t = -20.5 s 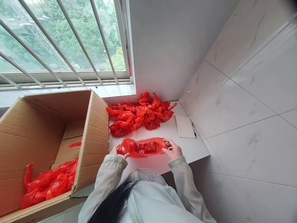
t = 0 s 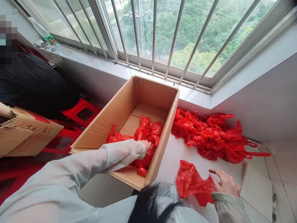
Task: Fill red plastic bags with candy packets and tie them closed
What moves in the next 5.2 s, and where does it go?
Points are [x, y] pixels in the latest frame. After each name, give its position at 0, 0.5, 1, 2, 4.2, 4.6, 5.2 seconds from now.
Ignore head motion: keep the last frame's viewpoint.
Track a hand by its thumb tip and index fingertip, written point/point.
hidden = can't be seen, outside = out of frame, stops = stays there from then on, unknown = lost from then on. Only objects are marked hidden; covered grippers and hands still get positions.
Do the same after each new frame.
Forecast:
red plastic bag: [145, 158] [143, 154] [146, 180] [214, 183] [218, 200] [228, 207] outside
left hand: [151, 151]/[151, 147] [141, 152]/[146, 141] [154, 172]/[156, 153] [193, 161]/[185, 156] unknown
right hand: [213, 174]/[209, 172] [206, 171]/[201, 170] [157, 165]/[155, 153] [245, 189]/[239, 186] [227, 196]/[218, 183] [247, 194]/[239, 196] [250, 202]/[224, 191]

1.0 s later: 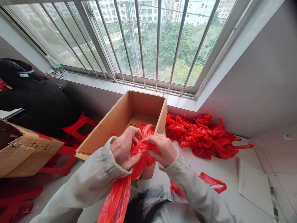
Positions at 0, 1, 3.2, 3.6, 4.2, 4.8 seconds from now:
red plastic bag: [135, 160] [195, 168] [192, 174] [196, 175] [211, 191] [218, 182]
left hand: [140, 154]/[141, 140] [176, 150]/[171, 149] unknown
right hand: [144, 150]/[142, 143] [221, 170]/[218, 170] [197, 170]/[193, 162] [206, 162]/[204, 166] [208, 167]/[194, 164] [234, 167]/[221, 162]

